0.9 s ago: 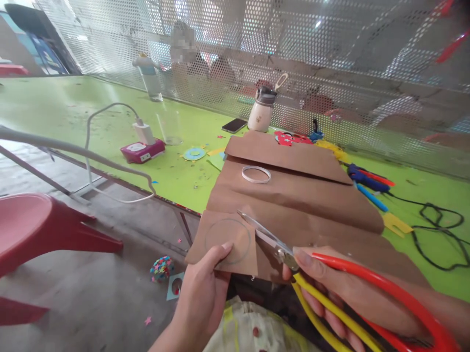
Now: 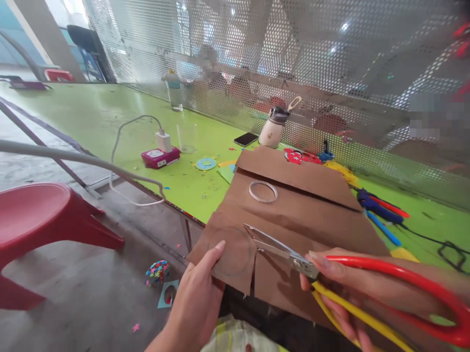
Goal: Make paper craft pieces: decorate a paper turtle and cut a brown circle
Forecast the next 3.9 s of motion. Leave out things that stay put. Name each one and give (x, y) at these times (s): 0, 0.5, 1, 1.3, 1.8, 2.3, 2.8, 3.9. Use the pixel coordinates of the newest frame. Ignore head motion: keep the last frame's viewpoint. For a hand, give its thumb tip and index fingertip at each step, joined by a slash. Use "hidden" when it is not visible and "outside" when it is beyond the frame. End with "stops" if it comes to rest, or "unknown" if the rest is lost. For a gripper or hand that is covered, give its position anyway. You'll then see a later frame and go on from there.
red and yellow scissors: (307, 268) (289, 242) (282, 241) (284, 243) (278, 239) (285, 243) (281, 242) (323, 215)
large brown paper sheet: (301, 220) (296, 212) (294, 212) (296, 213) (299, 213) (297, 212) (299, 214) (338, 249)
small brown paper piece with traced circle: (230, 252) (233, 255) (234, 258) (234, 257) (239, 264) (239, 264) (238, 265) (222, 256)
left hand: (224, 243)/(224, 234) (226, 244)/(226, 234) (226, 246)/(224, 235) (227, 246)/(225, 236) (230, 250)/(230, 235) (233, 249)/(230, 234) (233, 252)/(231, 236) (232, 246)/(223, 230)
right hand: (303, 255)/(301, 273) (291, 236)/(292, 266) (284, 242)/(302, 265) (284, 246)/(295, 264) (277, 251)/(296, 262) (279, 265)/(286, 261) (270, 260)/(286, 261) (310, 239)/(307, 212)

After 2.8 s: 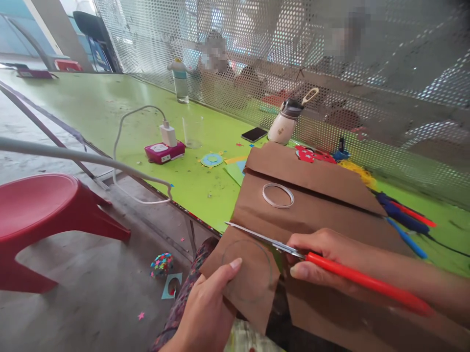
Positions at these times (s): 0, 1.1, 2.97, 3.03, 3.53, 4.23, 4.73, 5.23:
red and yellow scissors: (297, 253) (352, 228) (366, 240) (367, 242) (378, 250) (382, 210) (370, 218) (381, 218)
large brown paper sheet: (319, 223) (368, 269) (322, 232) (324, 231) (315, 204) stops
small brown paper piece with traced circle: (246, 274) (230, 266) (281, 193) (288, 197) (320, 207) (326, 230) (331, 231) (335, 229)
silver bangle ring: (278, 195) (278, 195) (278, 195) (278, 195) (278, 195) (278, 195) (278, 195) (282, 182)
left hand: (241, 260)/(239, 239) (242, 257)/(231, 236) (303, 192)/(290, 185) (308, 193)/(294, 186) (341, 201)/(324, 195) (346, 226)/(332, 230) (354, 225)/(340, 232) (290, 191)/(282, 194)
right hand: (286, 276)/(301, 274) (338, 257)/(328, 221) (362, 247)/(366, 236) (365, 249)/(367, 237) (380, 260)/(374, 247) (372, 217)/(356, 205) (350, 226)/(341, 210) (360, 230)/(353, 212)

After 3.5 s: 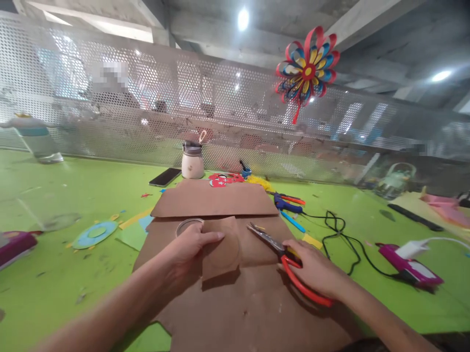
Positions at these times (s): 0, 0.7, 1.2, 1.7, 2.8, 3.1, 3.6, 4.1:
red and yellow scissors: (283, 253) (262, 227) (256, 239) (265, 233) (266, 236) (267, 230) (269, 217) (271, 221)
small brown paper piece with traced circle: (221, 248) (226, 273) (233, 270) (241, 260) (243, 261) (241, 255) (240, 234) (233, 226)
silver bangle ring: (189, 228) (189, 228) (189, 228) (195, 231) (155, 211) (141, 204) stops
left hand: (231, 236)/(226, 232) (237, 261)/(234, 268) (244, 255)/(244, 262) (203, 238)/(197, 245) (154, 194)/(148, 190) (206, 200)/(203, 212) (247, 232)/(249, 234) (230, 226)/(230, 230)
right hand: (285, 262)/(281, 251) (255, 238)/(250, 229) (241, 258)/(241, 240) (254, 253)/(252, 234) (254, 256)/(251, 235) (256, 249)/(255, 228) (259, 229)/(257, 219) (260, 229)/(257, 225)

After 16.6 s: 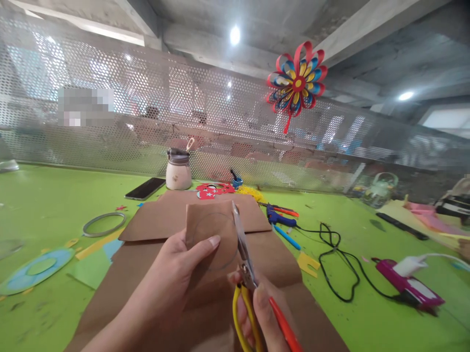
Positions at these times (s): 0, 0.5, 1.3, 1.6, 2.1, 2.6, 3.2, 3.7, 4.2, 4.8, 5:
small brown paper piece with traced circle: (212, 238) (215, 240) (213, 241) (213, 240) (214, 244) (212, 245) (212, 247) (211, 248) (210, 250) stops
left hand: (229, 238)/(232, 225) (232, 242)/(235, 228) (229, 243)/(228, 243) (227, 242)/(225, 241) (232, 248)/(232, 244) (231, 248)/(232, 245) unknown
right hand: (261, 286)/(233, 277) (257, 283)/(232, 290) (257, 285)/(231, 291) (257, 287)/(230, 288) (254, 285)/(231, 279) (258, 286)/(231, 280) (265, 286)/(229, 297) (258, 284)/(230, 289) (260, 284)/(230, 283) (243, 302)/(234, 293) (262, 289)/(233, 301)

